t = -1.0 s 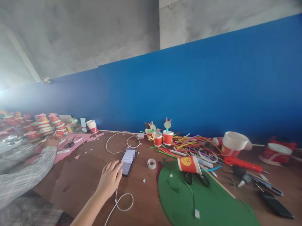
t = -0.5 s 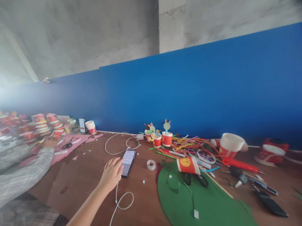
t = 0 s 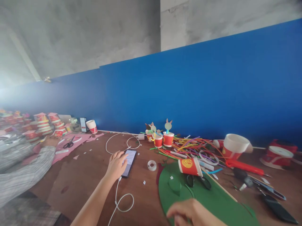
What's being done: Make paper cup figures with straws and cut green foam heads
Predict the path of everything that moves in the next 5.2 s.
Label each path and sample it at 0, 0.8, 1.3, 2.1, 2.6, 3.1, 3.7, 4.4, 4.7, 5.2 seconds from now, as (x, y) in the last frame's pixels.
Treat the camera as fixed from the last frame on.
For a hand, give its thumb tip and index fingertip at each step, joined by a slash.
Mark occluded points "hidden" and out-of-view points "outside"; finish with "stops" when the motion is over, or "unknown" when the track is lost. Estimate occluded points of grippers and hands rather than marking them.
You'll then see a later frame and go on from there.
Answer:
red paper cup with yellow emblem: (190, 166) (190, 166) (190, 166) (190, 166) (190, 166) (190, 166) (190, 166) (188, 164) (183, 164) (172, 161)
black-handled scissors: (197, 180) (197, 180) (197, 180) (197, 180) (197, 180) (197, 180) (197, 180) (197, 180) (197, 180) (192, 176)
left hand: (124, 159)/(128, 155) (126, 158)/(130, 155) (126, 158)/(130, 155) (127, 159)/(131, 158) (127, 159)/(131, 157) (126, 160)/(130, 160) (127, 162)/(130, 164) (172, 173)/(173, 155) (186, 171)/(179, 153) (175, 162)/(167, 150)
right hand: (174, 204)/(168, 208) (182, 185)/(176, 183) (181, 183)/(176, 181) (181, 184)/(176, 181) (181, 184)/(176, 182) (182, 184)/(177, 184) (182, 184)/(177, 184) (194, 167)/(198, 174) (195, 165)/(191, 166) (200, 178)/(191, 164)

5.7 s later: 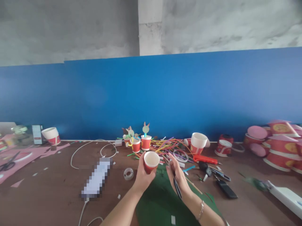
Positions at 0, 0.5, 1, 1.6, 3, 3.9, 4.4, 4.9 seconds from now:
red paper cup with yellow emblem: (151, 162) (156, 165) (155, 164) (144, 158) (149, 158) (150, 159) stops
black-handled scissors: (175, 180) (174, 192) (175, 190) (165, 187) (163, 182) (168, 186) stops
left hand: (155, 168)/(147, 153) (158, 173)/(152, 156) (160, 172)/(155, 158) (142, 155)/(149, 157) (147, 155)/(156, 159) (144, 154)/(155, 161) stops
right hand: (168, 168)/(168, 154) (163, 173)/(163, 160) (164, 172)/(162, 162) (158, 179)/(158, 163) (159, 175)/(159, 180) (156, 169)/(152, 179) stops

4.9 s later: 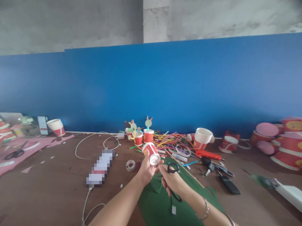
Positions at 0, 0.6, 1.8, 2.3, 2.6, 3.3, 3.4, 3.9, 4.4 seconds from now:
red paper cup with yellow emblem: (151, 154) (152, 154) hidden (154, 154) (156, 153) (147, 150) (144, 149) (152, 153) (155, 154)
black-handled scissors: (170, 177) (170, 177) (171, 177) (171, 174) (171, 176) (171, 175) (169, 173) (161, 188) (161, 188)
wooden stick: (191, 175) (191, 175) (191, 175) (191, 175) (191, 175) (191, 175) (191, 175) (185, 165) (183, 153)
blue straw: (186, 164) (186, 164) (186, 164) (186, 164) (186, 164) (186, 164) (186, 164) (177, 165) (197, 180)
right hand: (159, 165)/(155, 172) (158, 165)/(156, 172) (160, 166)/(157, 172) (161, 163)/(157, 171) (160, 164)/(157, 172) (161, 166)/(157, 174) (162, 172)/(159, 173) (182, 166)/(177, 159) (180, 150)/(175, 149)

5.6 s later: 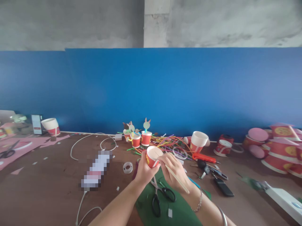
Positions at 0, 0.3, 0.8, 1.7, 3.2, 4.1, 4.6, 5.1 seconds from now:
red paper cup with yellow emblem: (153, 157) (154, 158) (155, 159) (155, 161) (160, 162) (156, 160) (160, 163) (160, 169)
wooden stick: (174, 175) (174, 179) (171, 177) (151, 160) (167, 151) (181, 145) (197, 164) (193, 172)
left hand: (158, 164)/(152, 152) (158, 164)/(152, 152) (159, 167)/(153, 154) (166, 170)/(158, 156) (162, 167)/(155, 154) (162, 169)/(153, 152) (165, 174)/(160, 154) (168, 183)/(166, 161)
right hand: (162, 162)/(156, 161) (161, 164)/(156, 160) (161, 162)/(154, 160) (164, 150)/(164, 154) (163, 155)/(165, 160) (180, 145)/(175, 147) (171, 162)/(165, 165) (165, 162)/(163, 172)

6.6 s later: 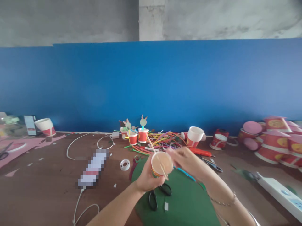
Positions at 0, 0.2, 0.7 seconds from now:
red paper cup with yellow emblem: (161, 165) (172, 181) (165, 168)
wooden stick: (157, 158) (168, 170) (197, 133)
left hand: (167, 178)/(163, 157) (172, 195)/(173, 170) (170, 182)/(164, 158)
right hand: (165, 151)/(175, 168) (160, 150)/(163, 161) (197, 128)/(193, 133)

